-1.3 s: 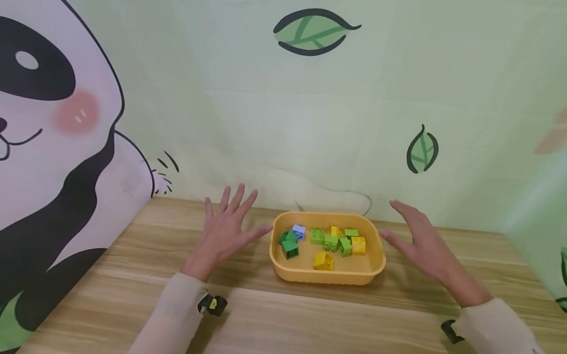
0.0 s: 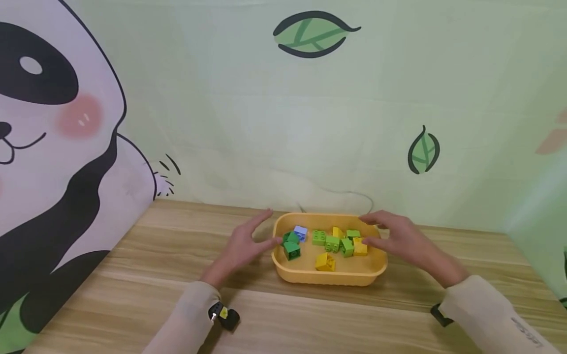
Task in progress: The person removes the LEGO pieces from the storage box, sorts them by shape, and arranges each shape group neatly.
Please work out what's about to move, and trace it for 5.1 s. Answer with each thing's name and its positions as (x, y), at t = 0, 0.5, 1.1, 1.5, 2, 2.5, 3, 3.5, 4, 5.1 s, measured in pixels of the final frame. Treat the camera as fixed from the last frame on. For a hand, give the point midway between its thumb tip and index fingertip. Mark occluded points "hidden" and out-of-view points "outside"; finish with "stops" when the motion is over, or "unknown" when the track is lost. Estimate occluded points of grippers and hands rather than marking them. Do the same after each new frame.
lime green square brick: (346, 247) (346, 247) (347, 248) (347, 248) (346, 241) (349, 233) (338, 238) (327, 249) (308, 264) (283, 295)
right hand: (352, 227) (342, 235) (337, 241) (337, 242) (337, 235) (337, 230) (329, 233) (317, 241) (300, 256) (274, 286)

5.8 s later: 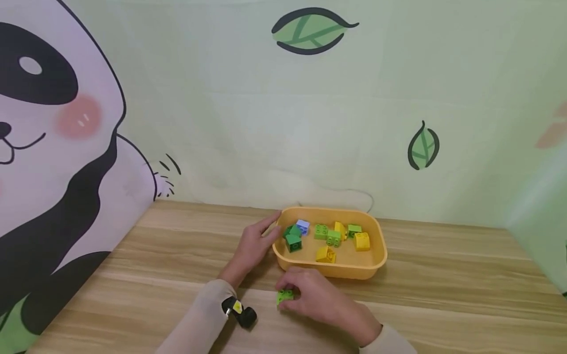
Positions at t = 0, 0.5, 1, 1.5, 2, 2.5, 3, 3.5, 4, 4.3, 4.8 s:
right hand: (275, 289) (278, 290) (277, 290) (279, 287) (285, 271) (300, 243) (318, 232) (326, 231) (327, 234) stops

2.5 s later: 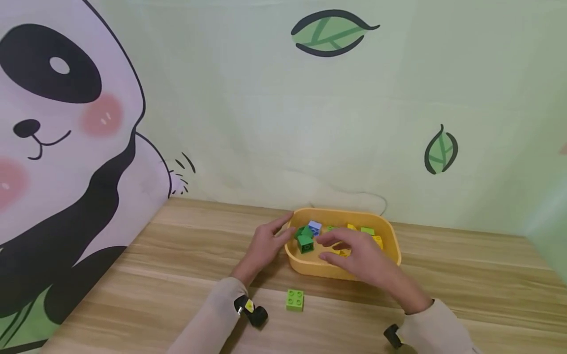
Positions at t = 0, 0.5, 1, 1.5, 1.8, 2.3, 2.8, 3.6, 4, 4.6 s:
right hand: (313, 244) (330, 234) (338, 233) (339, 236) (338, 238) (339, 239) (337, 241) (338, 239) (339, 237) (339, 234)

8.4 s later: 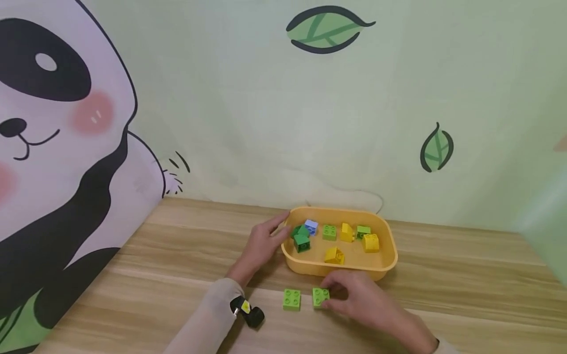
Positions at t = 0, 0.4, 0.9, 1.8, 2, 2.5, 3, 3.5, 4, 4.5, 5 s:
right hand: (313, 289) (313, 291) (313, 293) (315, 287) (314, 283) (318, 253) (323, 231) (322, 226) (322, 228) stops

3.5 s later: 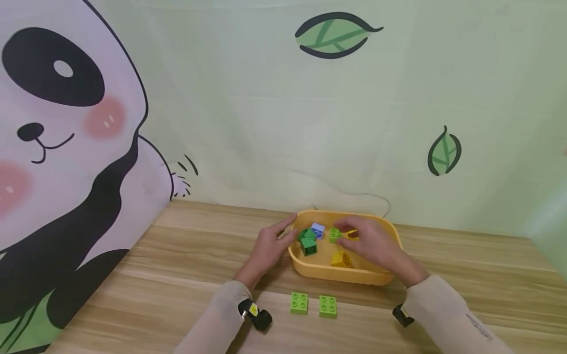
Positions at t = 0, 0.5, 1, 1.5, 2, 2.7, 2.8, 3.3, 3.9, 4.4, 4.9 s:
lime green square brick: (336, 236) (336, 236) (336, 237) (335, 239) (334, 240) (331, 238) (330, 238) (332, 237) (338, 251) (344, 262) (348, 276)
right hand: (329, 229) (328, 231) (327, 233) (326, 234) (326, 235) (323, 231) (323, 232) (326, 233) (331, 246) (336, 258) (340, 268)

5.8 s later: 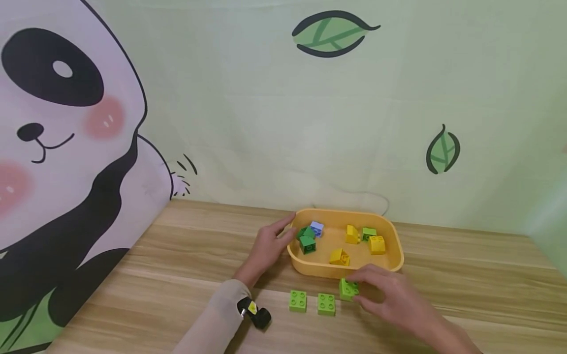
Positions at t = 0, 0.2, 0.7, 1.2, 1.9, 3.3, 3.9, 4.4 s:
lime green square brick: (348, 289) (350, 293) (355, 300) (355, 304) stops
right hand: (340, 281) (342, 284) (344, 290) (345, 294) (344, 298) (342, 282) (333, 250) (325, 230)

